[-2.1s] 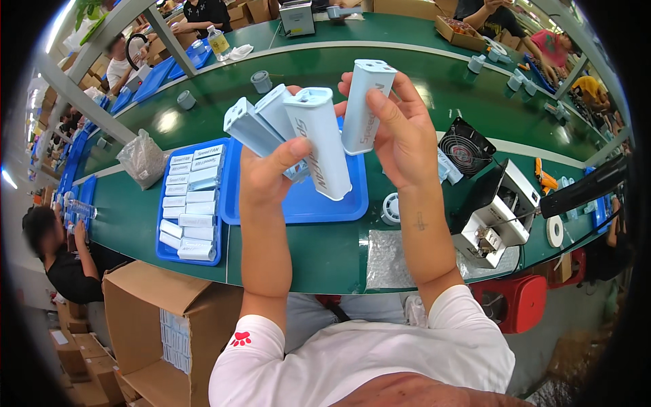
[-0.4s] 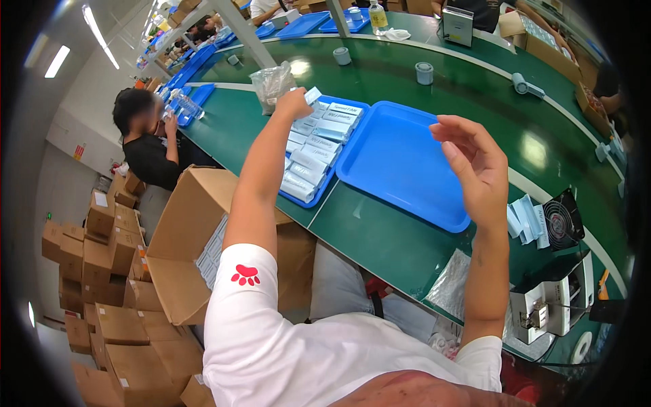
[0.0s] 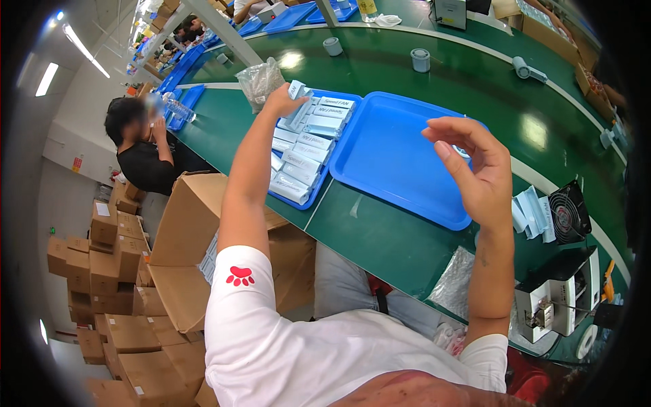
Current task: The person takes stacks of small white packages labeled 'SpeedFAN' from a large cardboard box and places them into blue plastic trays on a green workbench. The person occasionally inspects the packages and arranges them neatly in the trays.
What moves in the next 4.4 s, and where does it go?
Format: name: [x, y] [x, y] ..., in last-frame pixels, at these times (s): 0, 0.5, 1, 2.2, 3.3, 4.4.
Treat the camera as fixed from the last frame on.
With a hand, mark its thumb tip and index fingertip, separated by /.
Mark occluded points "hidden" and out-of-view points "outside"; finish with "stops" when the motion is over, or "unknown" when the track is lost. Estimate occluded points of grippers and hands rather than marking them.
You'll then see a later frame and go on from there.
bunch of pale blue SpeedFAN casings: [295, 98] [289, 102] [293, 93] [305, 105] [286, 148] [286, 148]
bunch of pale blue SpeedFAN casings: hidden hidden hidden hidden [223, 238] [210, 231]
large open cardboard box: [219, 254] [219, 254] [219, 254] [219, 254] [199, 264] [209, 251]
left hand: [308, 101]/[294, 89] [300, 103]/[278, 97] [303, 93]/[281, 83] [299, 93]/[273, 94] [228, 245]/[223, 232] [216, 238]/[202, 225]
right hand: [436, 150]/[433, 126] [433, 150]/[429, 132] [433, 153]/[428, 135] [415, 168]/[411, 148] [244, 287]/[245, 278] [263, 302]/[257, 294]

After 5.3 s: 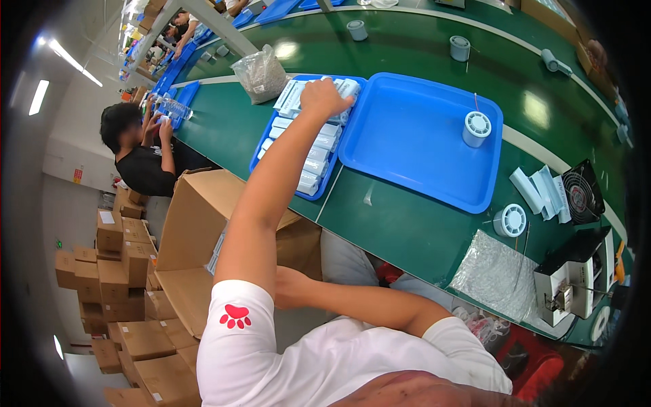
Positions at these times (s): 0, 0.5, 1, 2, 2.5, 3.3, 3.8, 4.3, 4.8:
large open cardboard box: [224, 249] [208, 261] [198, 280] [203, 280] [203, 282] [199, 284] stops
white foam liner sheet: [251, 249] [251, 249] [271, 240] [246, 250] stops
bunch of pale blue SpeedFAN casings: hidden hidden [243, 282] [243, 282] [243, 282] [243, 282] [252, 281] [260, 287] [260, 286]
left hand: [353, 99]/[328, 85] [251, 144]/[241, 126] [285, 294]/[283, 287] [277, 299]/[277, 295] [275, 298]/[275, 298] [263, 301]/[271, 301] [262, 288]/[256, 279] [275, 297]/[269, 285] [275, 294]/[264, 284]
right hand: [262, 292]/[252, 289] [276, 298]/[270, 293] [278, 296]/[264, 288] stops

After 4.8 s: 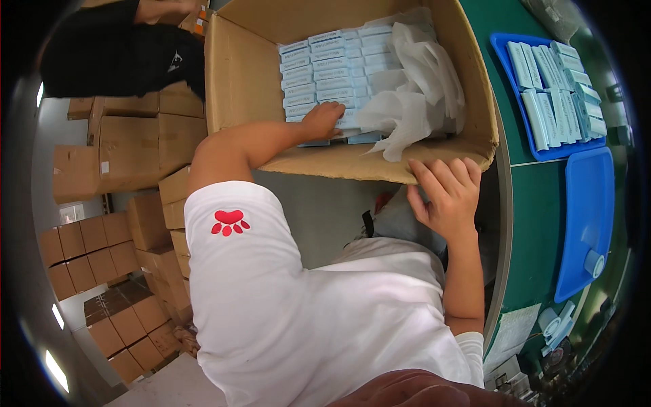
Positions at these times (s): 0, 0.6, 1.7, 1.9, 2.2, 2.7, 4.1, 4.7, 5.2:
large open cardboard box: [348, 86] [346, 85] [347, 84] [346, 82] [359, 71] [374, 63] [372, 58] [354, 64] [349, 61]
bunch of pale blue SpeedFAN casings: [340, 117] [340, 109] [343, 107] [341, 101] [336, 100] [313, 2] [538, 56] [554, 72] [554, 72]
left hand: [340, 136]/[339, 116] [339, 134]/[340, 88] [338, 126]/[349, 94] [337, 119]/[347, 92] [337, 117]/[345, 89] [327, 14]/outside [550, 81]/[532, 24] outside [334, 96]/[335, 51]
right hand: [416, 183]/[416, 164] [417, 180]/[416, 160] [417, 181]/[417, 161] [416, 181]/[416, 161] [411, 182]/[414, 163] [400, 173]/[408, 164] [403, 173]/[407, 162] [411, 178]/[411, 160] [415, 179]/[415, 159]

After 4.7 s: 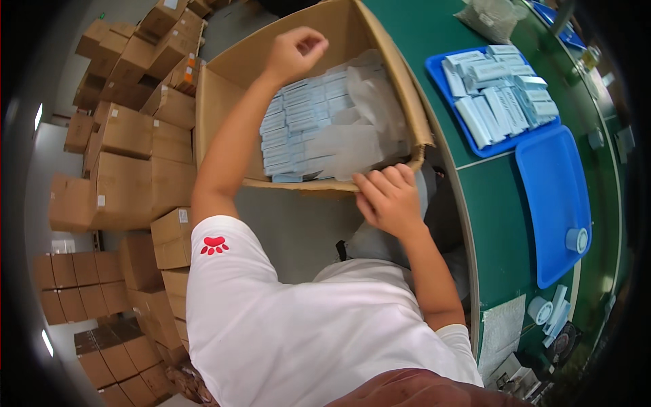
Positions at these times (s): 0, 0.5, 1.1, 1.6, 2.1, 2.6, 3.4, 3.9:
bunch of pale blue SpeedFAN casings: [300, 110] [300, 110] [300, 110] [300, 110] [304, 113] [300, 107] [525, 111] [584, 204]
left hand: [327, 48]/[323, 41] [305, 139]/[304, 97] [304, 135]/[303, 95] [304, 136]/[302, 96] [307, 137]/[304, 97] [304, 130]/[300, 87] [447, 109]/[516, 35] [492, 140]/[580, 107]
right hand: [362, 194]/[358, 177] [366, 194]/[362, 176] [365, 193]/[361, 174] [363, 191]/[360, 174] [362, 190]/[360, 175] [360, 188]/[359, 174] [486, 107]/[515, 75] [569, 147]/[563, 118]

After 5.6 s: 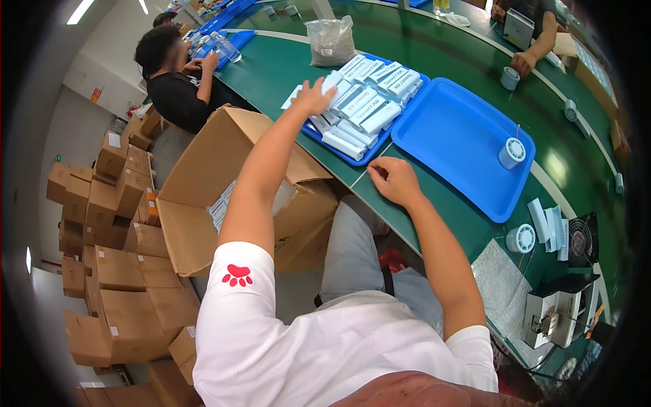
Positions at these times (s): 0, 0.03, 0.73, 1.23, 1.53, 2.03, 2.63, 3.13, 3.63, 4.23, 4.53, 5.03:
single pale blue SpeedFAN casing: [292, 98] [292, 98] [300, 95] [308, 98] [338, 72] [343, 74] [328, 89] stops
bunch of pale blue SpeedFAN casings: hidden hidden hidden hidden hidden hidden hidden [225, 205] [223, 209] [219, 191] [193, 150] [305, 133]
left hand: [341, 87]/[322, 76] [340, 90]/[324, 79] [296, 105]/[291, 99] [310, 112]/[300, 96] [341, 87]/[330, 67] [345, 90]/[337, 71] [224, 105]/[223, 101] [240, 201]/[236, 184] [241, 207]/[231, 190] [225, 200]/[213, 185] [205, 154]/[189, 141] [289, 138]/[322, 110]
right hand: [371, 171]/[372, 170] [371, 171]/[372, 170] [374, 171]/[374, 169] [375, 171]/[374, 168] [375, 172]/[375, 171] [372, 172]/[372, 170] [383, 171]/[384, 169] [387, 168]/[388, 168] [383, 176]/[384, 174] [377, 176]/[377, 174] [375, 178]/[375, 176] [371, 175]/[371, 172]

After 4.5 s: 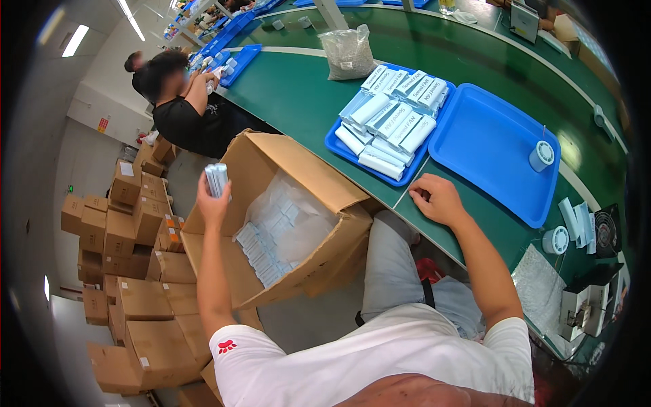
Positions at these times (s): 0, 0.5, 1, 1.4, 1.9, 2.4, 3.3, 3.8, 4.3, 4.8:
large open cardboard box: [273, 222] [273, 222] [273, 222] [273, 222] [273, 222] [273, 222] [273, 222] [273, 222] [273, 222] [293, 207]
bunch of pale blue SpeedFAN casings: [216, 180] [359, 165] [393, 178] [403, 189] [403, 188] [400, 187] [379, 66] [374, 77] [388, 73] [388, 73]
left hand: [228, 183]/[208, 169] [337, 169]/[362, 131] [396, 202]/[389, 152] [405, 207]/[402, 156] [403, 207]/[404, 168] [401, 201]/[402, 168] [388, 75]/[365, 58] [366, 75]/[343, 58] [231, 173]/[229, 169] [284, 267]/[275, 250]
right hand: [414, 194]/[414, 193] [410, 193]/[410, 189] [410, 199]/[406, 170] [418, 209]/[414, 159] [417, 209]/[411, 162] [419, 180]/[409, 161] [404, 184]/[401, 183] [397, 185]/[394, 183] [396, 202]/[393, 198] [301, 257]/[321, 254]

